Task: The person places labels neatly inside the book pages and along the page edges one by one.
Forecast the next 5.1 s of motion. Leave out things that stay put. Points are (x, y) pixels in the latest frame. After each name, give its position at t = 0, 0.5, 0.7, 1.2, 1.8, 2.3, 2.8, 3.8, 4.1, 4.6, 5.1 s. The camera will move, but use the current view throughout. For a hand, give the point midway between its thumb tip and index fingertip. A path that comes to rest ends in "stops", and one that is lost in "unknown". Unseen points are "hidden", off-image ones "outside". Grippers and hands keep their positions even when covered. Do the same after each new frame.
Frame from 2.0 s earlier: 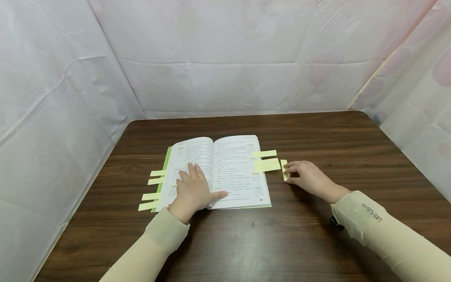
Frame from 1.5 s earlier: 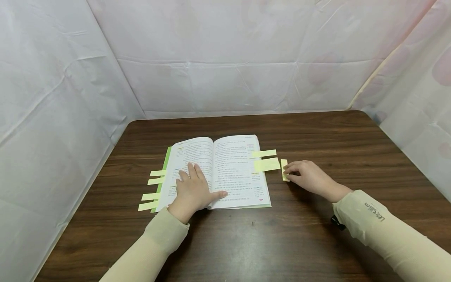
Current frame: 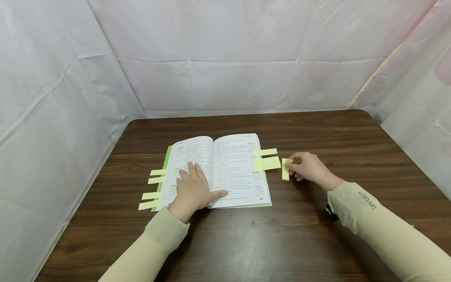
yellow sticky label: (288, 166) (287, 166) (287, 164) (290, 160) (292, 161) (293, 160) (294, 159) (296, 160) stops

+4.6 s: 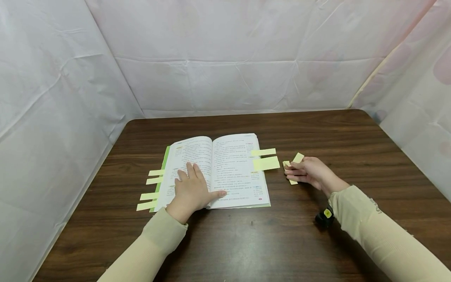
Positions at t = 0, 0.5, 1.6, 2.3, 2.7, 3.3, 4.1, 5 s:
yellow sticky label: (297, 160) (297, 160) (290, 160) (287, 166) (283, 169) (277, 174) (271, 181) (263, 182)
right hand: (290, 166) (290, 167) (290, 162) (288, 165) (282, 170) (275, 175) (268, 182) (261, 182)

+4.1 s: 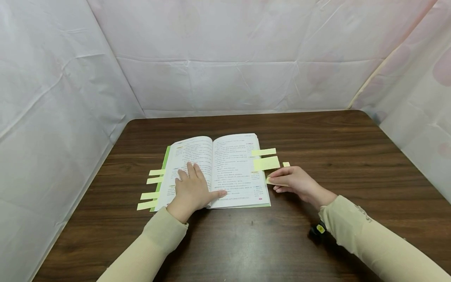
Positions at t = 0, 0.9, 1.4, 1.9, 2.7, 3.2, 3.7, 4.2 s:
yellow sticky label: (271, 181) (263, 182) (262, 182) (262, 182) (261, 181) (261, 181) (261, 181) hidden
right hand: (269, 182) (261, 181) stops

